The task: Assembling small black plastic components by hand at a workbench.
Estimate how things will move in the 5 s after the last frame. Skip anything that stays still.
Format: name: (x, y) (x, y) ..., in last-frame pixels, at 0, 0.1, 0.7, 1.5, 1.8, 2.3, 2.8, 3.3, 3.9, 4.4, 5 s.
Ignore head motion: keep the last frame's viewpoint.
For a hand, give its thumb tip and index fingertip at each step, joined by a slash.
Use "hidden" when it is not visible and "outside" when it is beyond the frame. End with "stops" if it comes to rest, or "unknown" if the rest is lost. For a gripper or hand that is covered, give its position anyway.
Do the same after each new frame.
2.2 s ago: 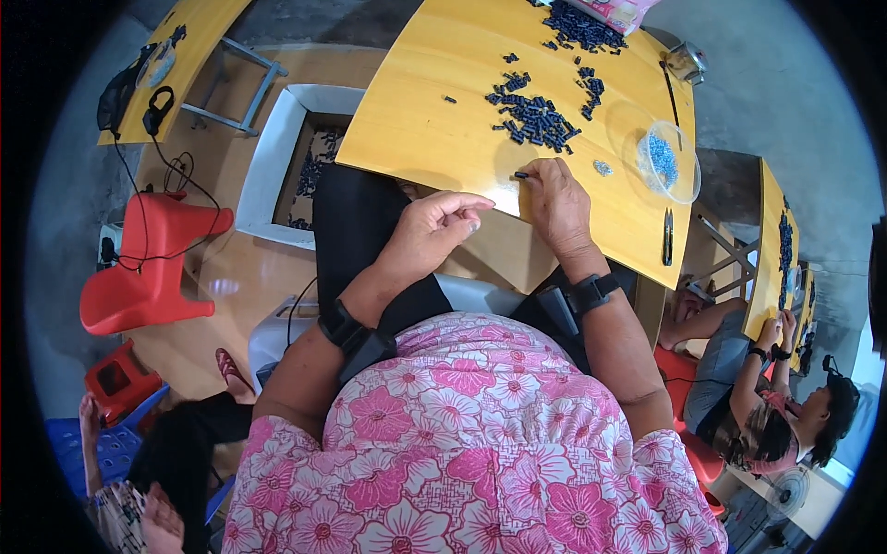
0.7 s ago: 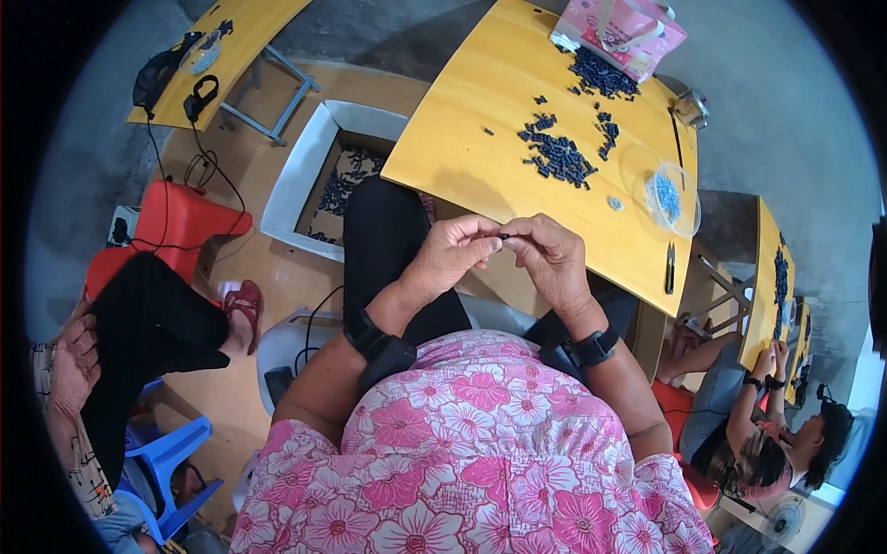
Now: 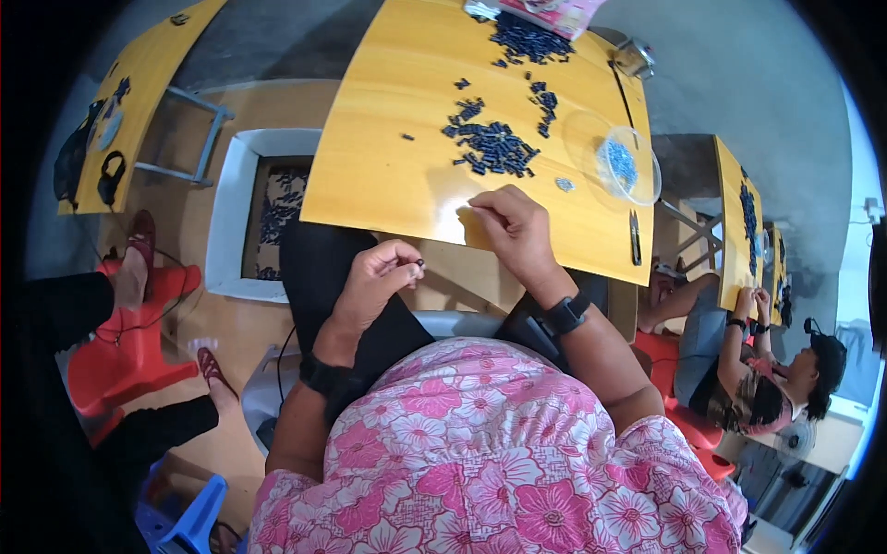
small black plastic housing: (420, 262) (423, 266) (430, 268) (430, 268) (430, 269) (438, 256) stops
small black plastic cap: (407, 137) (407, 137) (407, 137) (407, 137) (407, 137) (407, 137) (407, 137) (407, 137) (407, 137) (415, 136) (453, 203)
tiny silver and blue insert: hidden hidden hidden hidden (564, 193) (465, 246) (437, 250) (439, 250) hidden hidden hidden
right hand: (480, 215)/(478, 208) (509, 215)/(507, 208) (574, 210)/(574, 203) (571, 203)/(574, 193) (570, 202)/(572, 196) (476, 247)/(472, 243) (445, 250)/(438, 247) (446, 249)/(437, 243) (448, 260)/(429, 240) (428, 136)/(418, 126) (457, 202)/(444, 193)

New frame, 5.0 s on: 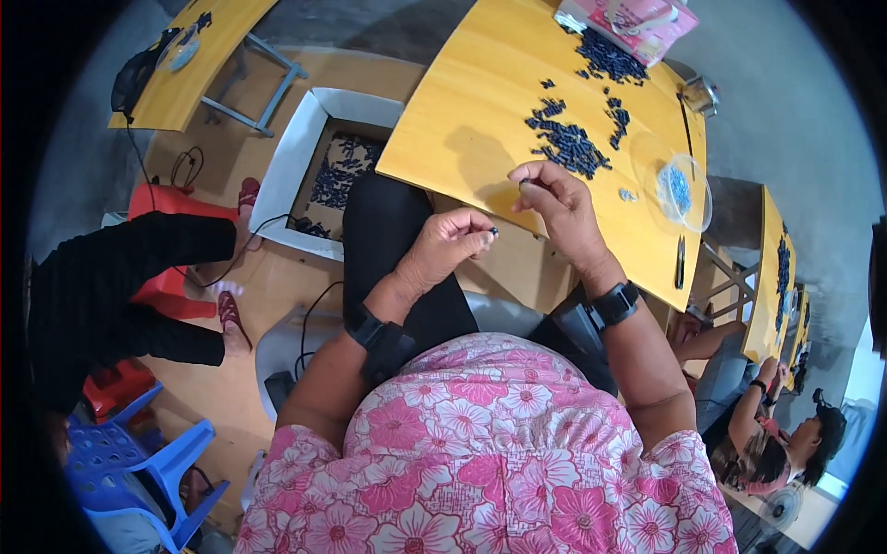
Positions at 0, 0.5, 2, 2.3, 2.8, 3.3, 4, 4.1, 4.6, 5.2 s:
small black plastic housing: (493, 231) (517, 258) (542, 266) (541, 262) (543, 255) (541, 251) stops
small black plastic cap: (525, 184) (541, 258) (555, 271) (554, 268) (552, 259) (550, 252) (547, 254) (548, 255) (545, 248) (542, 246)
left hand: (490, 239)/(494, 238) (515, 265)/(514, 264) (540, 272)/(536, 273) (537, 268)/(538, 269) (536, 261)/(540, 260) (533, 254)/(537, 250) (532, 258)/(536, 254) (531, 258)/(536, 255) (530, 255)/(535, 252) (527, 248)/(534, 248)
right hand: (527, 186)/(516, 175) (542, 255)/(529, 239) (558, 264)/(549, 255) (556, 263)/(548, 254) (550, 260)/(544, 243) (550, 257)/(544, 236) (550, 249)/(538, 240) (550, 250)/(539, 241) (546, 255)/(539, 235) (534, 262)/(544, 234)

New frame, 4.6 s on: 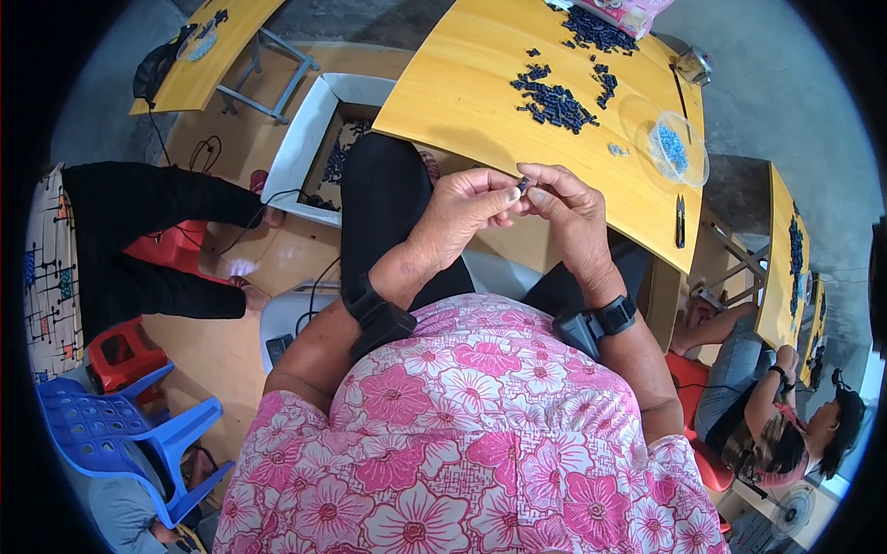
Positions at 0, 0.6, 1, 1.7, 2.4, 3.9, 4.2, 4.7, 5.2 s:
small black plastic housing: (521, 190) (520, 189) (521, 192) (521, 194) (524, 196) (703, 280) hidden hidden hidden
small black plastic cap: (524, 183) (520, 181) (519, 182) (519, 183) (522, 185) (702, 274) hidden hidden hidden
left hand: (513, 194)/(519, 194) (510, 188)/(518, 191) (513, 186)/(519, 193) (532, 211)/(533, 171) (546, 220)/(531, 174) (481, 207)/(492, 191) (486, 211)/(496, 196) (508, 207)/(519, 194) (519, 193)/(532, 182)
right hand: (530, 195)/(521, 176) (518, 203)/(524, 172) (516, 204)/(520, 173) (521, 208)/(519, 176) (519, 208)/(521, 179) (696, 290)/(707, 278) (667, 304)/(680, 295) (610, 184)/(608, 173) (545, 133)/(544, 129)

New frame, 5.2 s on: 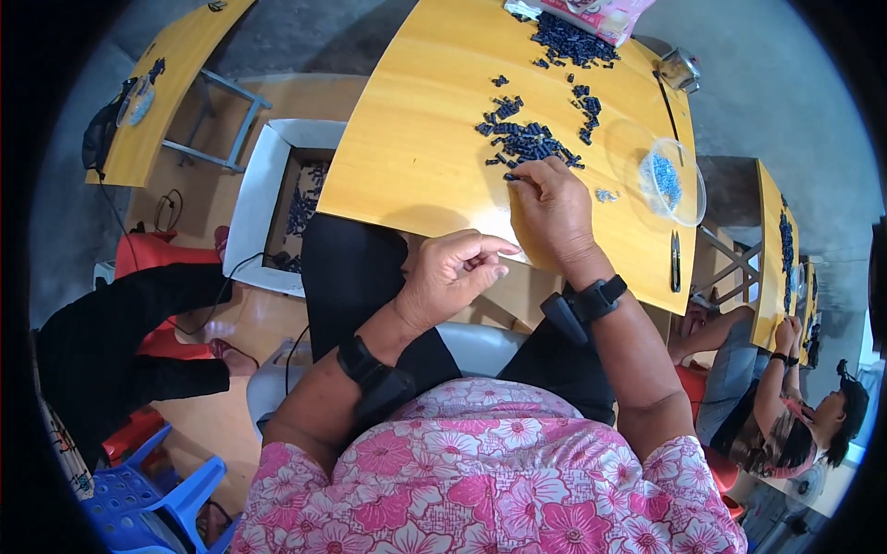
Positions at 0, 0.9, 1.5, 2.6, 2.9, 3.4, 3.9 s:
small black plastic housing: (511, 177) (508, 237) (495, 246) (492, 247) (496, 254) stops
left hand: (497, 268)/(511, 254) (495, 259)/(499, 227) (491, 255)/(494, 237) (489, 258)/(492, 250) (492, 263)/(494, 260) stops
right hand: (522, 183)/(519, 178) (515, 243)/(511, 237) (503, 251)/(503, 245) (503, 254)/(497, 248) (514, 256)/(512, 249) (631, 201)/(630, 196) (625, 199)/(622, 197)

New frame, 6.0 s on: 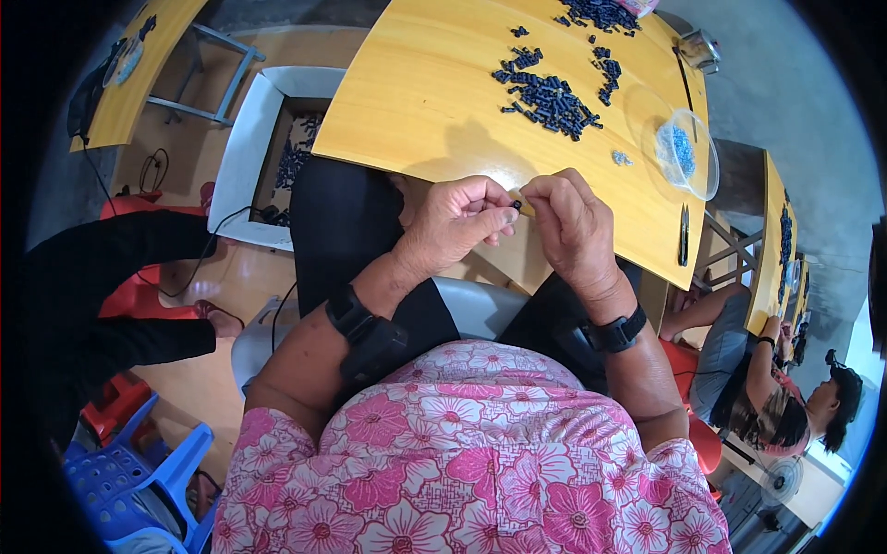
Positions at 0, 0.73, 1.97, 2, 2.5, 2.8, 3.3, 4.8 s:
left hand: (511, 213)/(514, 213) (511, 210)/(515, 210) (514, 210)/(514, 208) (514, 210)/(515, 208) (514, 209)/(516, 206) (514, 208)/(516, 206) (512, 210)/(514, 206) (507, 200)/(505, 192)

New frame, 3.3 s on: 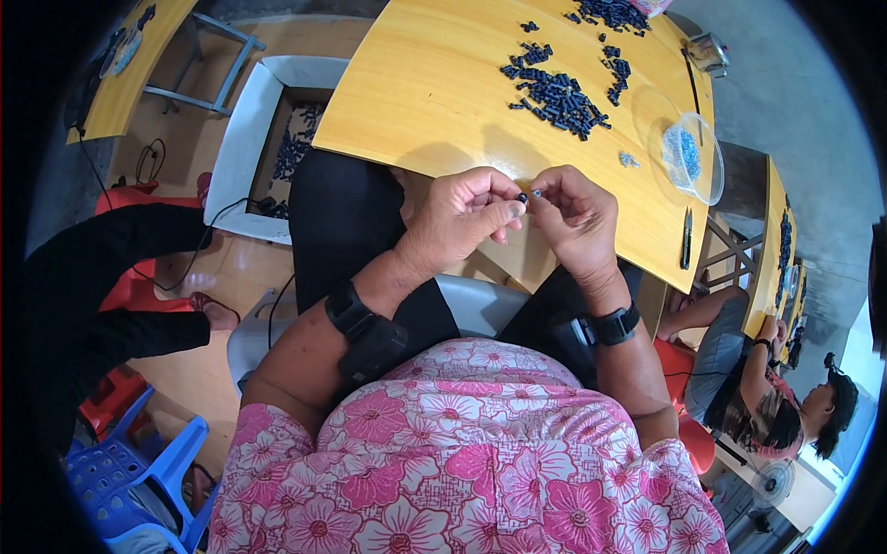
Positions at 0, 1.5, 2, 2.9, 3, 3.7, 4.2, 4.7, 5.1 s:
small black plastic housing: (521, 198) (523, 190) (524, 191) (533, 213) (533, 212) (530, 200) (525, 205) (512, 181) (512, 182)
left hand: (517, 209)/(519, 204) (513, 198)/(511, 190) (514, 199)/(510, 192) (525, 218)/(525, 212) (525, 220)/(525, 216) (524, 211)/(525, 209) (521, 218)/(522, 217) (507, 192)/(510, 188) (507, 193)/(511, 188)
right hand: (536, 194)/(535, 190) (541, 192)/(537, 185) (539, 194)/(535, 187) (558, 222)/(543, 209) (553, 224)/(539, 206) (549, 212)/(537, 192) (544, 219)/(532, 198) (544, 122)/(533, 107) (532, 117)/(509, 101)

